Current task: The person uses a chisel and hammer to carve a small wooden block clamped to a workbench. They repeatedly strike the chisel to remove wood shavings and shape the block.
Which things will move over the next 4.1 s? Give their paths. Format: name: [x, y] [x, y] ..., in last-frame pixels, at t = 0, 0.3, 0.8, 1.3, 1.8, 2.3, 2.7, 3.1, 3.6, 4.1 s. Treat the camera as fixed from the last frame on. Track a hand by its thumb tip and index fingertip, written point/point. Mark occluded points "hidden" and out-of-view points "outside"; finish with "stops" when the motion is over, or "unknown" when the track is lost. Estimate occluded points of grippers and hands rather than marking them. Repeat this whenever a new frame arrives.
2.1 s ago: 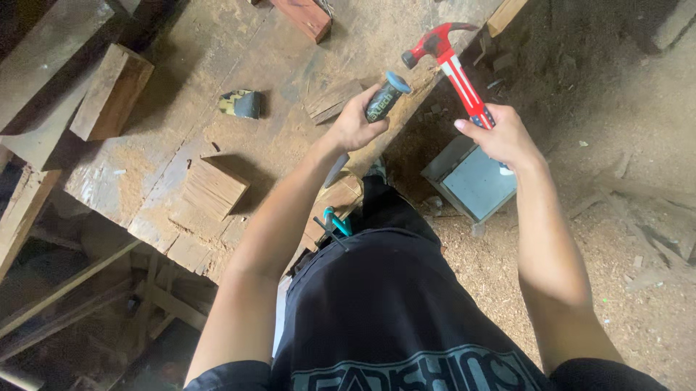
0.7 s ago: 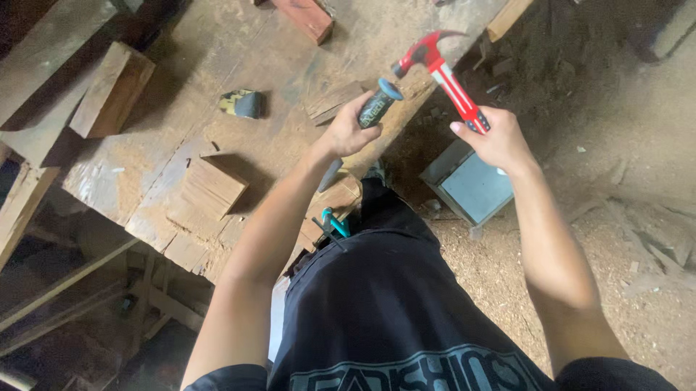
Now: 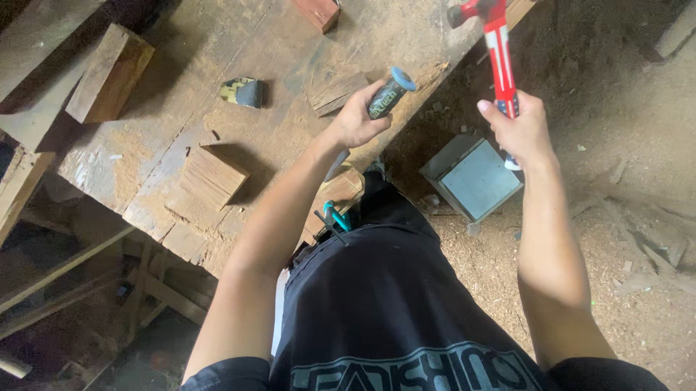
red claw hammer: [500, 63] [492, 66] [477, 73] [461, 80] [461, 81] [464, 83] [471, 73] [479, 73] [484, 78] [476, 80]
right hand: [481, 107]/[493, 114] [480, 109]/[492, 116] [469, 115]/[483, 123] [456, 121]/[470, 127] [455, 122]/[469, 128] [470, 122]/[480, 124] [465, 117]/[477, 121] [472, 116]/[489, 125] [476, 120]/[491, 126] [470, 122]/[485, 129]

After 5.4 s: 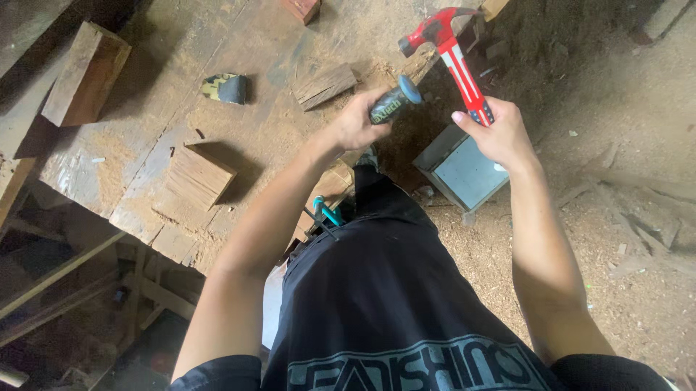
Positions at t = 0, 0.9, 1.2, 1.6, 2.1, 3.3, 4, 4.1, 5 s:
red claw hammer: [461, 74] [464, 87] [477, 74] [468, 75] [473, 79] [466, 89] [502, 68] [481, 83] [486, 68]
left hand: [385, 128]/[395, 107] [380, 122]/[389, 104] [380, 120]/[389, 100] [378, 120]/[388, 96] [382, 122]/[390, 101] [383, 121]/[390, 99] [385, 124]/[397, 99] [384, 123]/[394, 101] [383, 120]/[394, 91]
right hand: [457, 116]/[475, 124] [469, 121]/[478, 121] [474, 116]/[484, 116] [466, 117]/[476, 122] [466, 122]/[478, 127] [479, 128]/[486, 121] [485, 120]/[495, 129] [476, 128]/[487, 129] [479, 117]/[492, 125]

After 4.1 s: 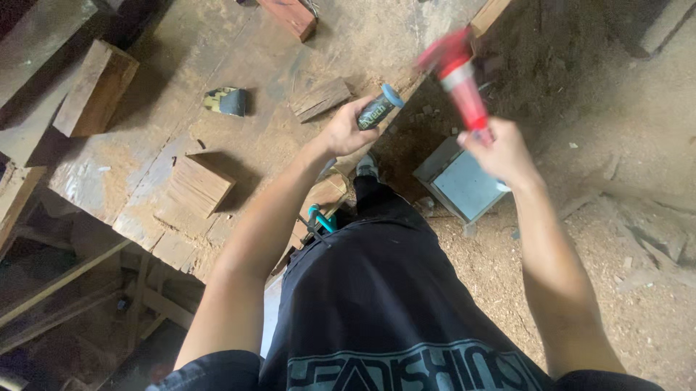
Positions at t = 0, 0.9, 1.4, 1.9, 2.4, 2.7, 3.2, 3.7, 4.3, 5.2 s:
red claw hammer: [464, 95] [468, 80] [454, 90] [452, 90] [441, 96] [449, 95] [447, 89] [445, 88] [464, 78] [434, 93]
chisel with black and blue handle: [369, 116] [368, 112] [363, 112] [356, 106] [362, 112] [361, 111] [355, 112] [357, 112] [360, 107] [353, 113]
left hand: [373, 133]/[383, 112] [372, 130]/[383, 103] [369, 127]/[380, 100] [366, 121]/[374, 95] [366, 127]/[375, 96] [368, 126]/[376, 102] [364, 126]/[371, 101] [363, 128]/[369, 102] [367, 123]/[375, 96] [362, 128]/[368, 107]
right hand: [461, 137]/[472, 138] [463, 126]/[476, 134] [452, 135]/[468, 144] [448, 135]/[466, 146] [440, 138]/[453, 143] [445, 139]/[457, 145] [447, 131]/[458, 136] [452, 124]/[462, 124] [456, 123]/[468, 133] [443, 134]/[455, 139]

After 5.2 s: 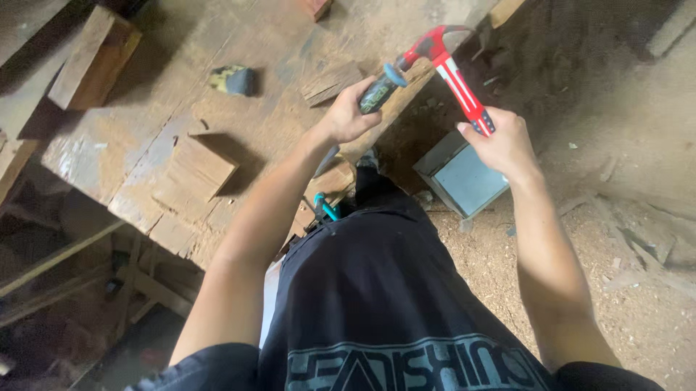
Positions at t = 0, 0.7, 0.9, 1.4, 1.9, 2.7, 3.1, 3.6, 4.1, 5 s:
red claw hammer: [457, 84] [476, 75] [497, 61] [464, 84] [465, 90] [502, 63] [458, 94] [497, 63] [483, 76] [470, 76]
right hand: [463, 127]/[474, 133] [462, 126]/[470, 128] [475, 112]/[484, 119] [467, 127]/[479, 132] [474, 131]/[481, 135] [478, 118]/[489, 126] [465, 129]/[474, 133] [475, 114]/[486, 121] [479, 116]/[490, 123] [470, 123]/[486, 132]

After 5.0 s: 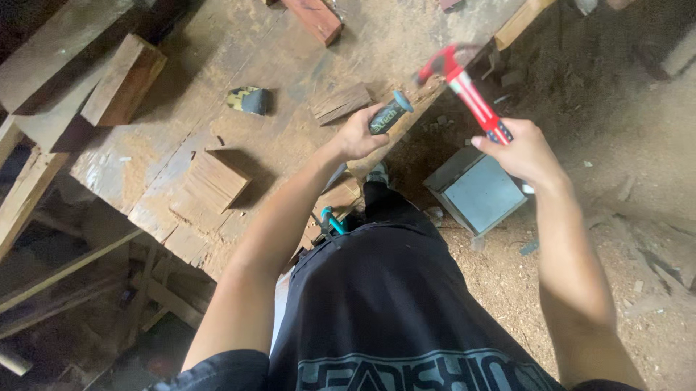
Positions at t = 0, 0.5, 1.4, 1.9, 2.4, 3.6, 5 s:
red claw hammer: [473, 99] [463, 111] [485, 103] [484, 94] [478, 99] [480, 101] [488, 86]
chisel with black and blue handle: [381, 122] [383, 124] [385, 116] [386, 120] [395, 116] [402, 110] [396, 112]
left hand: [387, 139]/[397, 115] [387, 142]/[393, 116] [392, 132]/[400, 111] [391, 137]/[401, 116] [400, 133]/[411, 107] [405, 125]/[413, 101] [401, 126]/[408, 104]
right hand: [474, 144]/[490, 152] [468, 145]/[481, 151] [472, 144]/[484, 152] [471, 137]/[484, 145] [466, 141]/[479, 150] [468, 144]/[478, 150] [477, 135]/[488, 138]

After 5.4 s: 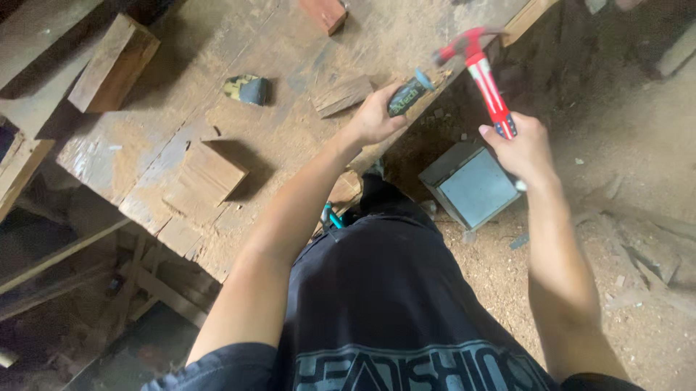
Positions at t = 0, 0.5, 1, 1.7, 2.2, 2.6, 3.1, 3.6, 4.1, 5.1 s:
red claw hammer: [488, 88] [487, 93] [486, 90] [513, 74] [491, 90] [516, 81] [506, 88] [488, 88] [512, 81] [514, 77]
right hand: [485, 130]/[496, 138] [481, 137]/[493, 145] [487, 130]/[501, 137] [493, 124]/[504, 131] [487, 131]/[501, 140] [499, 127]/[513, 137] [498, 130]/[509, 137] [495, 128]/[509, 128] [497, 123]/[505, 127] [500, 123]/[511, 128]

